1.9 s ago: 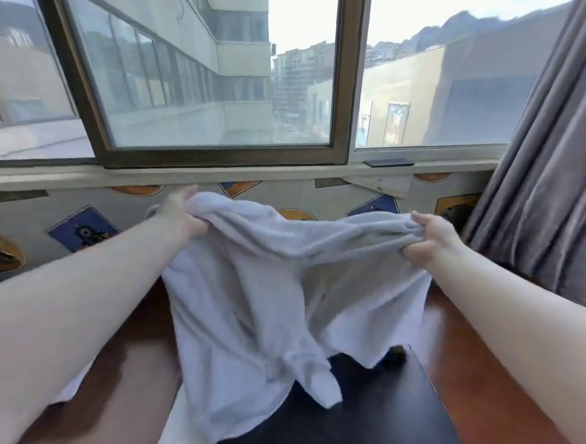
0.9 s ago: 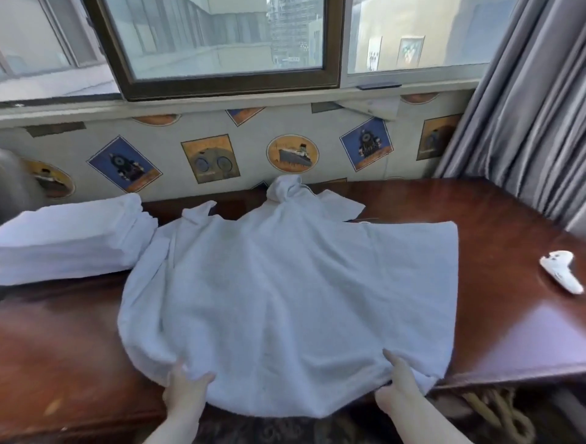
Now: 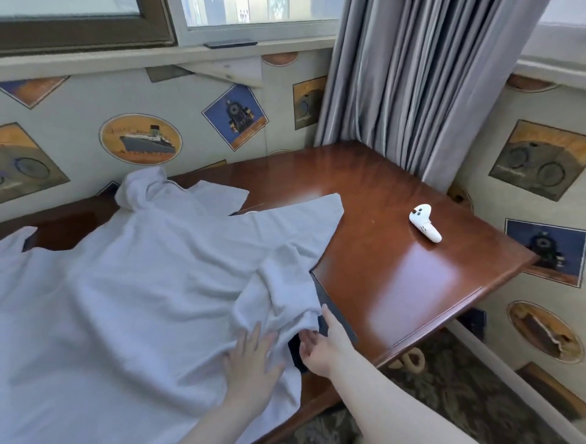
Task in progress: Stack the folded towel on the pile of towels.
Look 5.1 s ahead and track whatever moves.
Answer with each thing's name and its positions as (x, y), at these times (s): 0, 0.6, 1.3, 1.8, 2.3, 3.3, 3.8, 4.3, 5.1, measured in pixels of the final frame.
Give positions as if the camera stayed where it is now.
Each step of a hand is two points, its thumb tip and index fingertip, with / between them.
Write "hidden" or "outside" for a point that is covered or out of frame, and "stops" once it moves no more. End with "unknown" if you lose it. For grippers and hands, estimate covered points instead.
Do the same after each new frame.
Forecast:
white towel: (146, 316) (250, 279) (225, 264) (208, 236) (217, 223) (222, 228) (225, 230) (268, 235) (271, 256)
left hand: (281, 355)/(276, 328) (341, 330)/(331, 326) (292, 253)/(277, 238) (270, 227)/(255, 221) (266, 228)/(255, 212) unknown
right hand: (314, 307)/(300, 322) (422, 297)/(433, 289) (341, 231)/(346, 222) (300, 199)/(299, 204) (298, 219)/(299, 208) (337, 165)/(331, 161) (297, 214)/(296, 199) (305, 210)/(306, 193) (380, 268)/(377, 251)

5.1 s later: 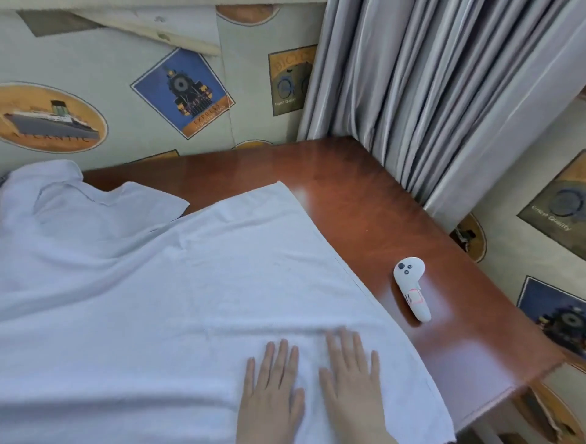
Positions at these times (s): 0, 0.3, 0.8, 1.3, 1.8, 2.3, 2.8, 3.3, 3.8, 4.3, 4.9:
white towel: (174, 330) (131, 390) (58, 417) outside outside outside outside outside outside outside outside
left hand: (298, 402)/(296, 361) outside/(230, 403) outside outside outside outside unknown
right hand: (328, 368)/(334, 330) (339, 358)/(346, 322) outside outside outside unknown

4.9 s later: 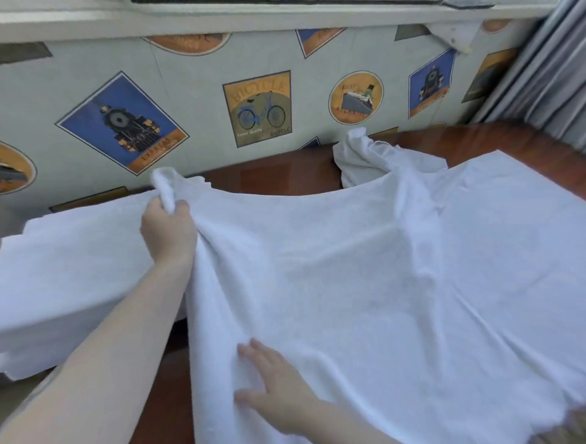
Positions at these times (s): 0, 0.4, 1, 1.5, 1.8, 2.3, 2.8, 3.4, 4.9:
white towel: (394, 298) (389, 310) (410, 329) (413, 313) (417, 308) (501, 294) outside outside outside
left hand: (180, 200)/(178, 207) (195, 238)/(191, 241) (195, 256)/(196, 242) (221, 245)/(211, 237) (226, 242)/(216, 243) (370, 171)/(373, 182) outside outside outside
right hand: (238, 387)/(240, 337) outside outside (302, 414)/(316, 386) (309, 392)/(337, 372) (459, 345)/(423, 336) outside outside outside

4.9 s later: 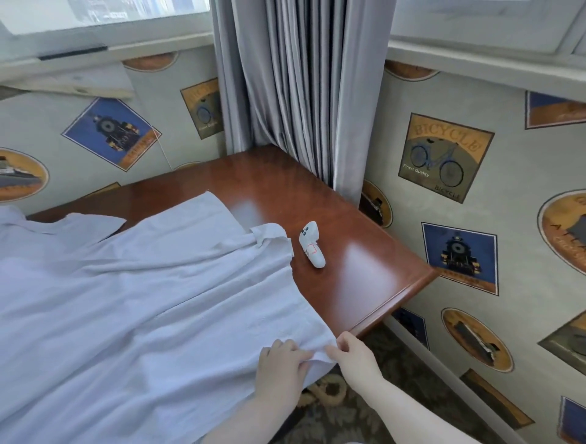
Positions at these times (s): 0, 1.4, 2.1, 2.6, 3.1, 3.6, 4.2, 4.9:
white towel: (146, 316) (111, 373) (57, 414) outside (83, 402) (30, 433) outside outside
left hand: (307, 351)/(315, 351) outside outside outside outside outside outside outside
right hand: (328, 346)/(340, 355) (220, 337)/(221, 338) (161, 413)/(166, 413) (237, 363)/(239, 362) (169, 392)/(172, 397) (99, 419)/(82, 418) outside outside

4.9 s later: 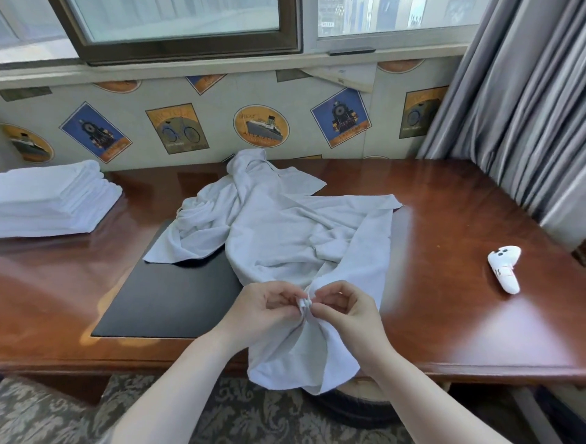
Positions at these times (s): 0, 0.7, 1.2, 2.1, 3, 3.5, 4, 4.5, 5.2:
white towel: (316, 261) (322, 266) (330, 259) (331, 257) (313, 137) outside hidden outside outside
left hand: (300, 310)/(308, 299) (312, 261)/(314, 259) (309, 222)/(310, 223) (327, 220)/(329, 222) outside unknown
right hand: (309, 309)/(316, 300) (318, 350)/(304, 342) (324, 358)/(319, 344) (380, 397)/(371, 371) (427, 132)/(426, 119) unknown

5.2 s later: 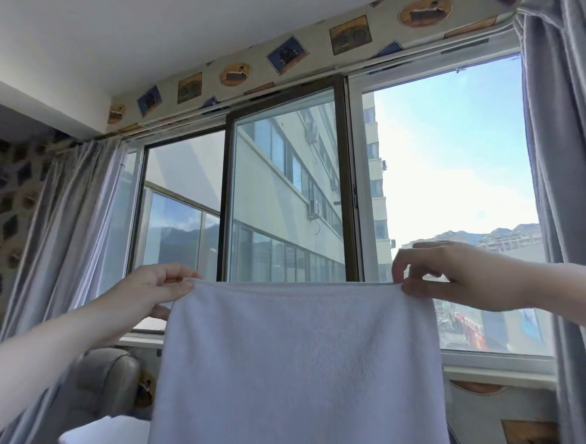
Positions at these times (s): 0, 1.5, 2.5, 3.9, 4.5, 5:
white towel: (300, 371) outside (323, 441) outside outside outside
left hand: (192, 282)/(201, 282) (177, 293)/(186, 292) (211, 261)/(209, 267) outside outside outside
right hand: (403, 285)/(399, 289) (393, 316)/(382, 300) (392, 250)/(393, 245) (333, 336)/(330, 338) outside outside

